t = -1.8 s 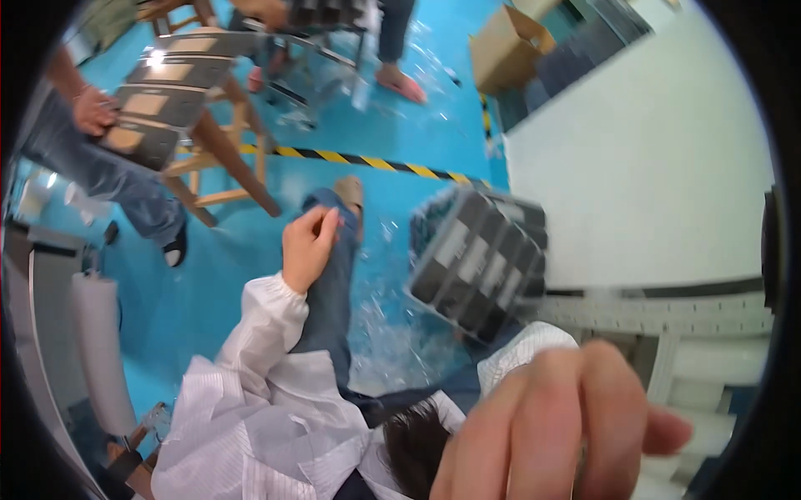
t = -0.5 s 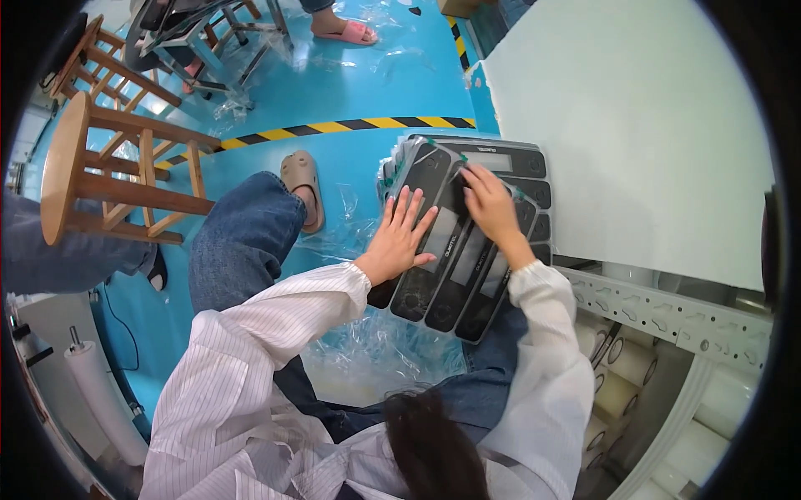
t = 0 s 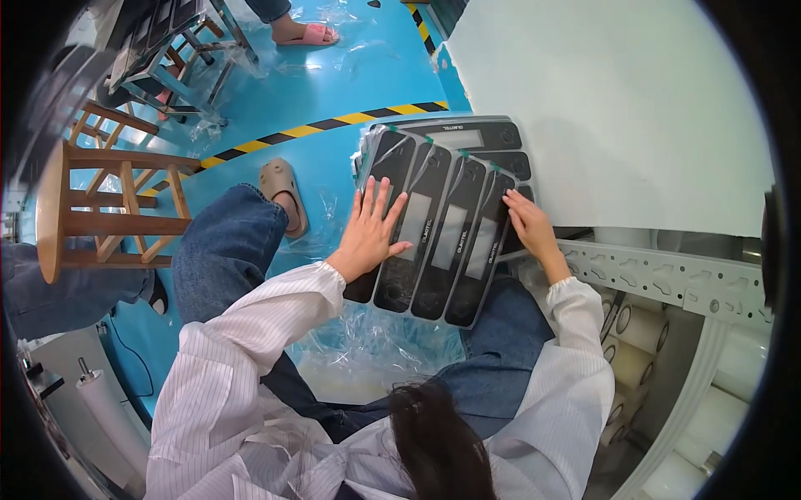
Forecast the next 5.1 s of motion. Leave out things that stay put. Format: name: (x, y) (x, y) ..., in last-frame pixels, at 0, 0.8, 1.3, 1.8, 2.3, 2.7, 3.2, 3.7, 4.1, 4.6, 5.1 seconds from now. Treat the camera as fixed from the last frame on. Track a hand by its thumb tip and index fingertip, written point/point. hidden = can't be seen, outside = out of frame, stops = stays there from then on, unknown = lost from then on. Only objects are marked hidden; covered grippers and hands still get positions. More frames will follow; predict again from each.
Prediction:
set of black glossy panels: (436, 232) (428, 233) (421, 234) (422, 246) (422, 250) (414, 251) (406, 260) stops
clear protective film: hidden hidden hidden hidden hidden hidden hidden hidden (395, 247) (387, 229) (385, 239)
left hand: (408, 245)/(405, 194) (403, 230)/(398, 190) (393, 155)/(393, 151) (425, 177)/(422, 162) (428, 190)/(427, 187) (404, 187)/(403, 182) (423, 192)/(421, 188) (419, 190)/(416, 179) (405, 173)/(404, 164) (447, 169)/(432, 153) (415, 183)/(407, 171)
right hand: (511, 211)/(503, 192) (488, 221)/(487, 211) (461, 192)/(464, 186) (455, 204)/(458, 201) (474, 212)/(479, 208) (472, 209)/(477, 200) (431, 202)/(428, 171) (420, 208)/(424, 176) (413, 204)/(415, 198) (420, 208)/(420, 201) (402, 221)/(401, 217)

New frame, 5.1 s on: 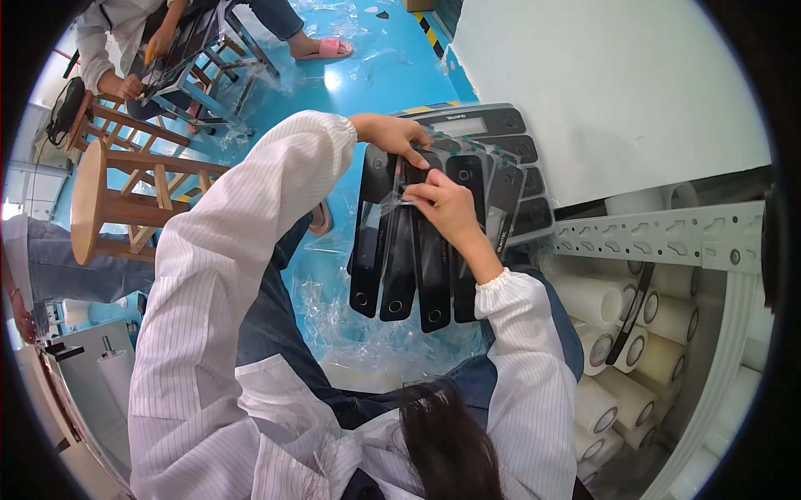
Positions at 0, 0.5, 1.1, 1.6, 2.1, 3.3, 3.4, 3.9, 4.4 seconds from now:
set of black glossy panels: (417, 240) (377, 208) (359, 227) (349, 233) (222, 193) (98, 200) (93, 205) (79, 213) (65, 219)
clear protective film: (394, 219) (494, 374) (383, 338) hidden hidden hidden hidden hidden hidden
left hand: (422, 167)/(417, 159) (342, 128)/(341, 132) (321, 182)/(331, 162) (306, 167)/(321, 149) (124, 181)/(133, 143) (91, 238)/(94, 234) (86, 245)/(89, 239) (69, 244)/(75, 241) (285, 341)/(289, 287)
right hand: (410, 202)/(408, 197) (531, 447)/(533, 444) (369, 358)/(364, 354) (428, 335)/(423, 329) (376, 306)/(365, 296) (389, 314)/(386, 311) (388, 316)/(385, 312) (381, 309)/(379, 305) (337, 316)/(331, 318)

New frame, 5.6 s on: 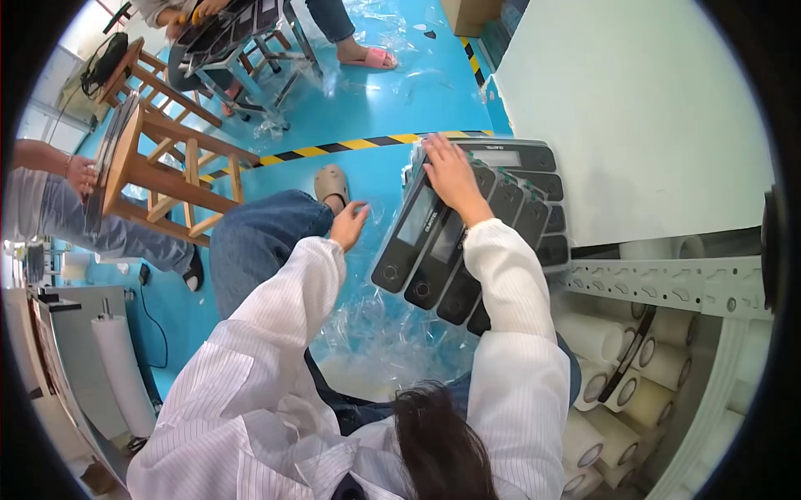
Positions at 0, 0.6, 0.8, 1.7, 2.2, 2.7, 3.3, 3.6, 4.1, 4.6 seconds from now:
set of black glossy panels: (453, 247) (455, 245) (454, 247) (445, 242) (443, 248) (448, 252) (463, 240) (469, 241) (459, 256) (459, 259)
left hand: (374, 219)/(365, 211) (422, 223)/(399, 196) (422, 221)/(398, 195) (445, 154)/(451, 139) (429, 150)/(422, 138) (420, 146)/(420, 136) (451, 188)/(459, 170) (455, 201)/(458, 180) (446, 202)/(449, 194) (466, 198)/(461, 179)
right hand: (430, 166)/(431, 145) (460, 172)/(455, 152) (454, 185)/(450, 165) (459, 141)/(459, 138) (442, 163)/(441, 150) (445, 179)/(444, 171) (474, 168)/(471, 159) (470, 176)/(469, 169) (486, 199)/(482, 180) (505, 210)/(505, 193)

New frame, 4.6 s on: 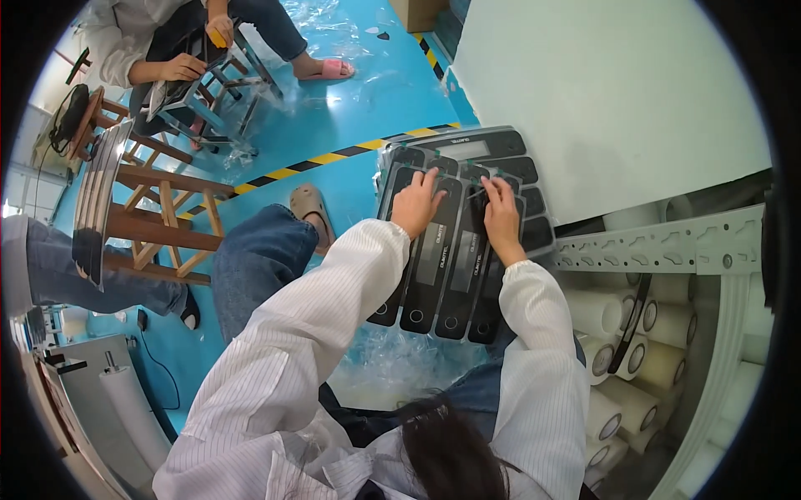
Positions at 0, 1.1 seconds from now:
left hand: (443, 194)/(435, 176) (469, 219)/(470, 195)
right hand: (485, 200)/(482, 183) (505, 213)/(503, 199)

